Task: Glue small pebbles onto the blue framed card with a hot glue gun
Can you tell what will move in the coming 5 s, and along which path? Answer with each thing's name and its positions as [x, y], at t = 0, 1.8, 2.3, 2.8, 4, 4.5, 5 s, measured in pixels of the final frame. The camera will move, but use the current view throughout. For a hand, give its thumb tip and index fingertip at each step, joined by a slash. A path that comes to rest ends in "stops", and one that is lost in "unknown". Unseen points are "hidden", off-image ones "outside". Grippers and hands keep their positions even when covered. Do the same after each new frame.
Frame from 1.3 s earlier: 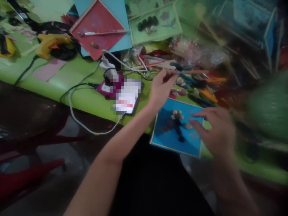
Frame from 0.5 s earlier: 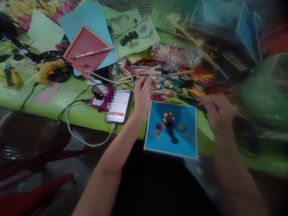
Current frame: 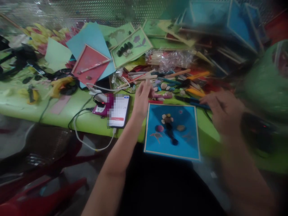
dark blue hot glue gun: hidden [257, 125] outside [272, 111] [212, 103] stops
slim blue pen-shaped tool: [196, 104] [210, 105] [210, 105] [210, 105] hidden hidden hidden
small cream pebble: hidden [170, 96] [169, 95] [171, 96] [174, 100] stops
left hand: [149, 79]/[151, 93] [172, 96]/[171, 94] [171, 94]/[169, 93] [173, 96]/[173, 95] [176, 98]/[174, 98] stops
right hand: [208, 97]/[202, 104] [252, 134]/[261, 133] outside [253, 124]/[252, 119] [206, 110]/[200, 115] [204, 111]/[201, 117] [203, 110]/[202, 117]

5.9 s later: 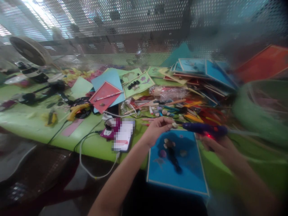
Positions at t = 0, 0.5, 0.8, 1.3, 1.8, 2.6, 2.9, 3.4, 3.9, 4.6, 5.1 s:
dark blue hot glue gun: [207, 130] [206, 130] [206, 130] [206, 130] [206, 130] [217, 127] stops
left hand: [175, 125]/[172, 124] [175, 124]/[172, 123] [175, 125]/[172, 123] [174, 124]/[172, 123] [174, 124]/[171, 123] [168, 136]/[173, 140] [172, 141]/[173, 144] [171, 139]/[172, 142] [172, 141]/[172, 143] [163, 141]/[171, 140] [163, 141]/[171, 141]
right hand: [201, 137]/[204, 145] [201, 136]/[200, 142] [201, 137]/[201, 142] [199, 137]/[200, 142] [200, 137]/[204, 145] [213, 133]/[208, 136] [214, 133]/[209, 136] [214, 135]/[208, 139] [213, 134]/[207, 138] [213, 135]/[211, 142] [213, 134]/[209, 140]

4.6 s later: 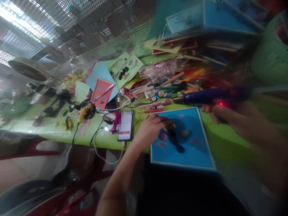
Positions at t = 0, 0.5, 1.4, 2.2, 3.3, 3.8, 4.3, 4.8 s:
dark blue hot glue gun: [217, 97] [217, 97] [216, 96] [214, 99] [205, 105] stops
small whitish pebble: hidden hidden hidden [161, 101] [167, 104] stops
left hand: [162, 125]/[171, 122] [162, 125]/[171, 123] [165, 128]/[166, 127] [161, 102]/[161, 96] [166, 105]/[168, 101] [166, 107]/[168, 101] [167, 107]/[168, 102] [167, 106]/[168, 104]
right hand: [211, 108]/[214, 116] [211, 107]/[210, 114] [210, 106]/[211, 115] [209, 109]/[207, 113] [196, 115]/[199, 119] [198, 115]/[201, 119] [197, 116]/[201, 118] [196, 115]/[199, 116]

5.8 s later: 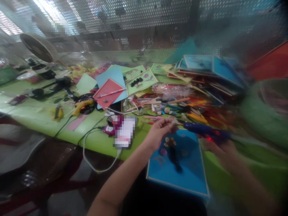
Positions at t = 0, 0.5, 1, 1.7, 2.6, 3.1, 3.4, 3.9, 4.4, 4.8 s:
dark blue hot glue gun: [207, 131] [207, 131] [208, 131] [208, 132] [222, 127] stops
left hand: [176, 124]/[174, 122] [176, 124]/[174, 122] [177, 124]/[175, 122] [175, 123]/[173, 122] [166, 145]/[170, 144] [168, 145]/[171, 143] [170, 145]/[173, 143] [169, 144]/[172, 145] [170, 145]/[173, 144] [166, 145]/[174, 143]
right hand: [200, 139]/[202, 145] [201, 138]/[200, 142] [201, 138]/[200, 142] [200, 139]/[203, 143] [216, 134]/[211, 138] [216, 135]/[210, 141] [216, 135]/[212, 144] [217, 135]/[213, 145] [219, 136]/[212, 143] [218, 136]/[211, 142]

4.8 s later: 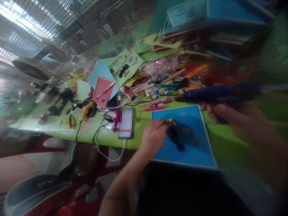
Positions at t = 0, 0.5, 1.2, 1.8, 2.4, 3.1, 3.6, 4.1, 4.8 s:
dark blue hot glue gun: [220, 95] [219, 95] [217, 93] [217, 93] [218, 93] [216, 95] [211, 98] [208, 101] [205, 102]
small tan pebble: hidden hidden hidden hidden hidden hidden [163, 102] [167, 105] [168, 105]
left hand: [165, 128]/[173, 124] [167, 127]/[173, 125] [169, 126]/[170, 127] [166, 125]/[168, 125] [161, 123]/[166, 119] [164, 121]/[165, 119] [162, 101]/[165, 100] [165, 105]/[168, 104] [165, 105]/[168, 105]
right hand: [214, 106]/[211, 115] [212, 106]/[211, 114] [217, 101]/[206, 108] [217, 100]/[207, 106] [219, 101]/[210, 106] [216, 102]/[210, 103] [209, 108]/[206, 109] [205, 111]/[202, 115] [201, 112]/[204, 119]

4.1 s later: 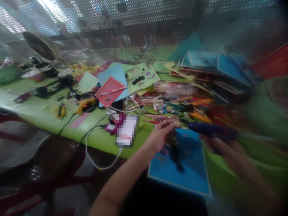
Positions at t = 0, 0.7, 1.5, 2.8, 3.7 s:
dark blue hot glue gun: [212, 130] [211, 131] [210, 131] [210, 132] [221, 131]
small tan pebble: [177, 124] [178, 124] [177, 125] [176, 124] [166, 132]
left hand: [177, 123]/[177, 123] [177, 123]/[176, 124] [178, 125]/[176, 126] [177, 123]/[174, 126] [168, 132]/[166, 131]
right hand: [210, 138]/[205, 140] [208, 138]/[206, 145] [207, 139]/[205, 143] [207, 140]/[205, 143] [221, 139]/[212, 138]

